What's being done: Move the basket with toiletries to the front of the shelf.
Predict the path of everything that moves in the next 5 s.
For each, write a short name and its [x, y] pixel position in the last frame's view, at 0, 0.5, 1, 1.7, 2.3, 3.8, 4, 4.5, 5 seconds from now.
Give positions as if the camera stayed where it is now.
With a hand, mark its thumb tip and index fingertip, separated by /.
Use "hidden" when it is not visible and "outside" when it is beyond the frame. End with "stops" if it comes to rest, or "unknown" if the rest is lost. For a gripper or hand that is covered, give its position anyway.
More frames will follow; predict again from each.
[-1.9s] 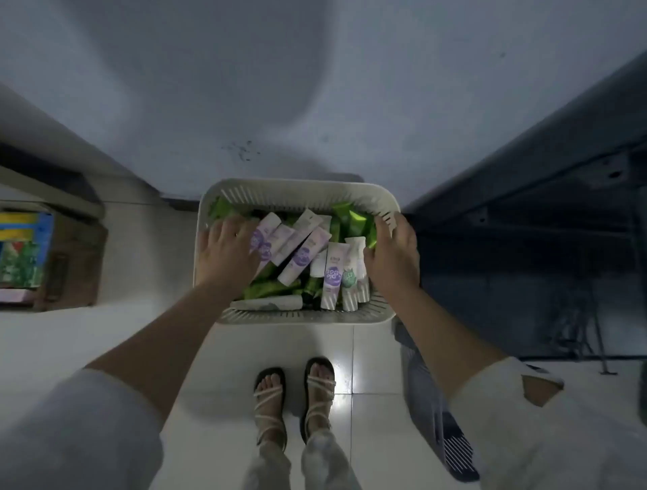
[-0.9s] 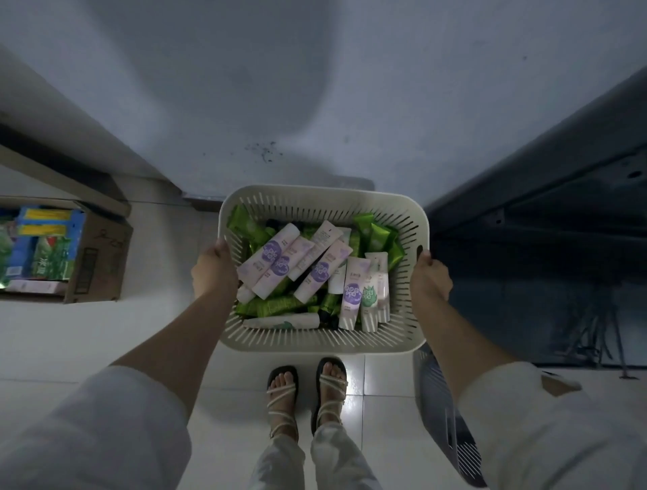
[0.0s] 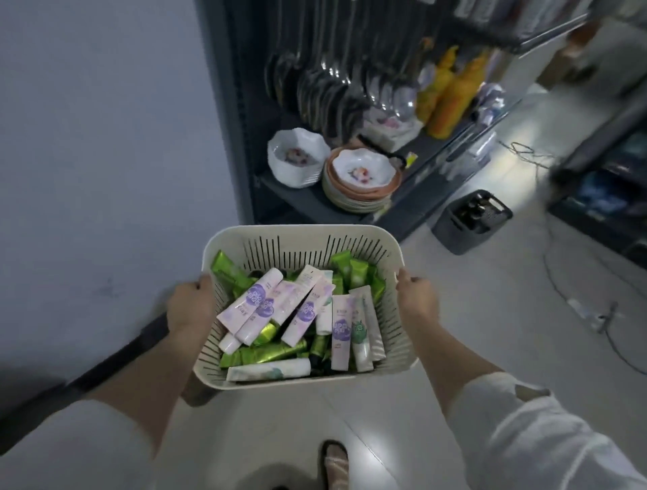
cream plastic basket: [303, 307] [583, 371] outside outside outside outside outside outside outside
left hand: [202, 272]/[208, 294] [495, 285]/[476, 303] outside outside outside outside outside outside outside
right hand: [405, 268]/[399, 287] outside outside outside outside outside outside outside outside

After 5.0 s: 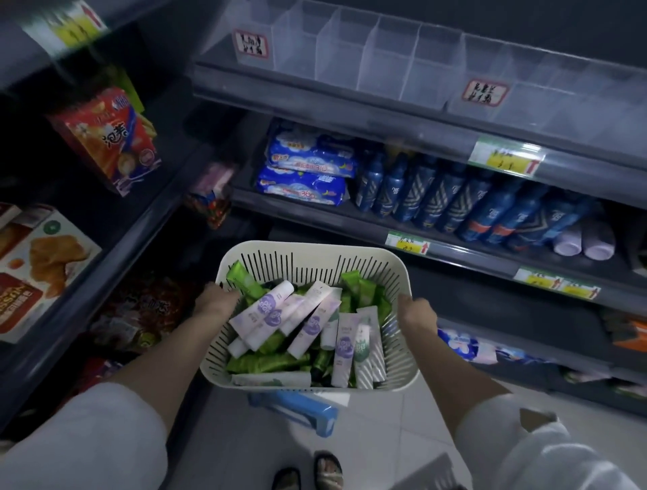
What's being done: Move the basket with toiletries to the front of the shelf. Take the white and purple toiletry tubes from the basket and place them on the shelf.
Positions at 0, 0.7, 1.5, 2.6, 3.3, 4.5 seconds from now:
cream plastic basket: [311, 316] [312, 295] stops
white tube with purple label: [264, 306] [280, 290] [265, 309] [252, 264] outside [255, 3]
white tube with purple label: [274, 320] [274, 320] [275, 325] [286, 275] [379, 19] outside
left hand: [237, 291]/[219, 293] [282, 295]/[284, 283] [254, 317]/[243, 301] [245, 256]/[240, 257] outside outside
right hand: [405, 296]/[406, 310] [349, 300]/[349, 285] [295, 299]/[303, 296] [283, 251]/[287, 253] outside outside

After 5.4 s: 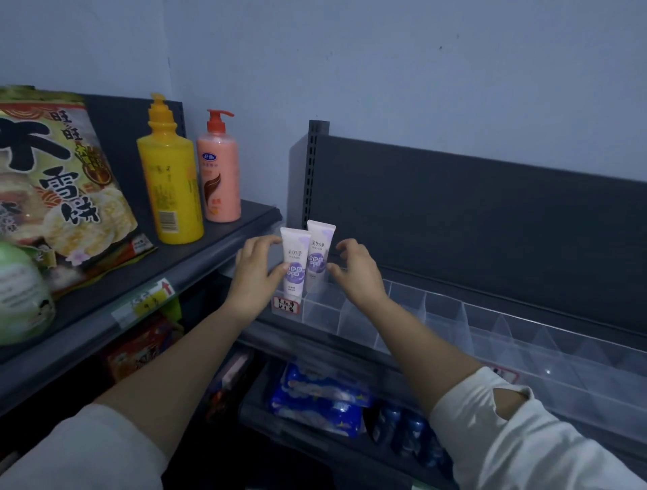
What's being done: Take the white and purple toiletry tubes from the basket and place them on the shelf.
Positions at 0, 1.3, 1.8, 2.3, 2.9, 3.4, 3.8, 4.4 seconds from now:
white tube with purple label: hidden outside outside [311, 431] [395, 290] [372, 248] [349, 266] [347, 254]
white tube with green label: hidden outside outside [272, 460] [333, 276] [341, 261] [334, 282] [330, 275]
left hand: [285, 264]/[279, 239] outside outside [269, 475]/[266, 446] [330, 264]/[324, 247] [340, 245]/[328, 234] [329, 266]/[322, 250] [321, 286]/[306, 255]
right hand: [329, 263]/[337, 248] outside outside [342, 449]/[343, 429] [414, 270]/[419, 262] [390, 223]/[384, 221] [358, 239]/[351, 235] [370, 267]/[370, 249]

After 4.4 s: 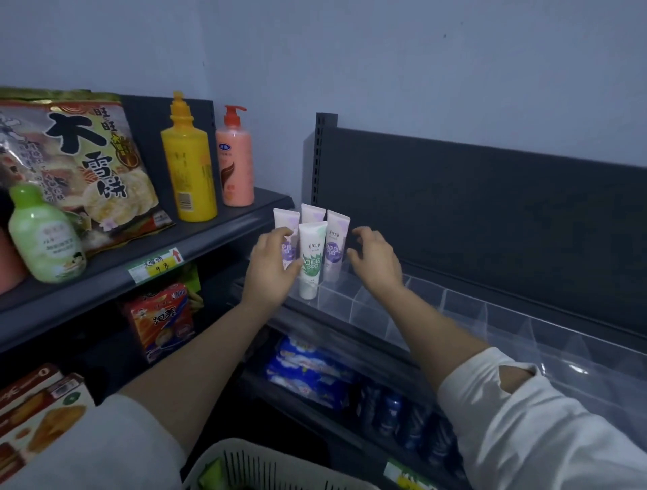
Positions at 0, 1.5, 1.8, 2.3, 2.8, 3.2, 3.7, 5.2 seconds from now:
white tube with purple label: hidden outside outside outside [298, 364] [353, 237] [349, 263] [341, 257]
white tube with green label: outside outside outside outside [327, 371] [399, 254] [369, 255] [363, 237]
left hand: [299, 261]/[288, 232] outside outside outside [310, 352]/[307, 334] [358, 229]/[349, 207] [353, 255]/[345, 243] outside
right hand: [351, 248]/[355, 232] outside outside outside [342, 314]/[337, 306] [419, 203]/[414, 202] [374, 223]/[371, 224] [313, 486]/[304, 465]

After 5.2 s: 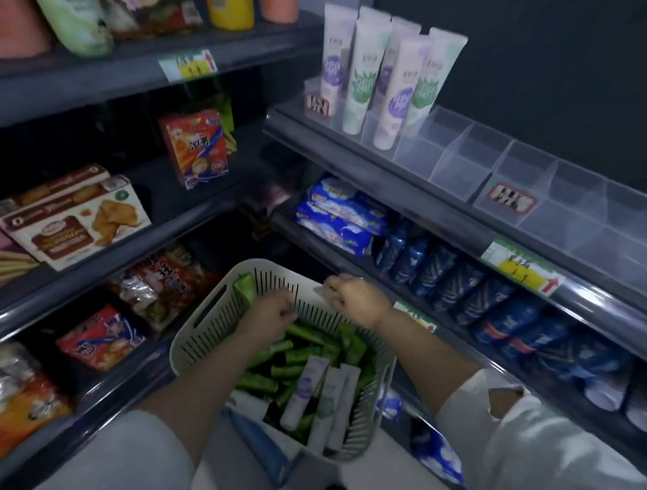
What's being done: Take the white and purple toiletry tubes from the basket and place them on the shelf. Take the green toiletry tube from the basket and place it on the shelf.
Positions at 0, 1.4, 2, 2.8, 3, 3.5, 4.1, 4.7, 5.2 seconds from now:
white tube with purple label: [304, 391] [288, 316] [397, 105] [435, 114] [428, 116] [424, 131] stops
white tube with green label: [327, 407] [315, 336] [434, 125] [463, 107] [457, 108] [457, 123] stops
left hand: [294, 312]/[291, 308] [300, 303]/[294, 292] [406, 96]/[398, 62] [455, 101]/[439, 76] [452, 99]/[436, 57] [454, 59]/[452, 28] [261, 214]/[259, 210] [257, 370]/[263, 370] [232, 388]/[233, 396]
right hand: [331, 297]/[325, 284] [319, 304]/[319, 308] [473, 42]/[460, 60] [493, 46]/[482, 57] [489, 53]/[483, 53] [494, 35]/[495, 13] [287, 203]/[291, 198] [316, 352]/[314, 346] [341, 382]/[334, 364]

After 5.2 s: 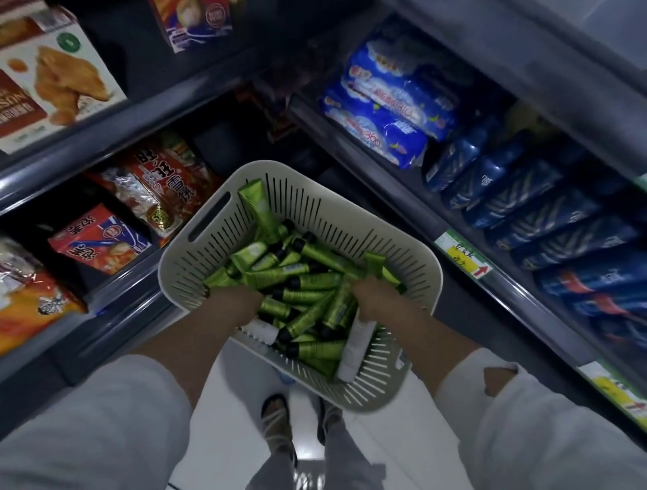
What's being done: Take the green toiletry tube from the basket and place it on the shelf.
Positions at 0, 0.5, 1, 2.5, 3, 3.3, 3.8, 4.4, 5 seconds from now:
white tube with green label: [357, 345] [339, 339] [310, 307] hidden outside outside outside stops
white tube with green label: [258, 329] [259, 329] [266, 311] hidden outside outside outside stops
left hand: [240, 309]/[240, 317] [252, 328]/[241, 314] [263, 302]/[271, 285] unknown
right hand: [362, 314]/[354, 293] [330, 310]/[324, 297] [315, 296]/[314, 275] unknown

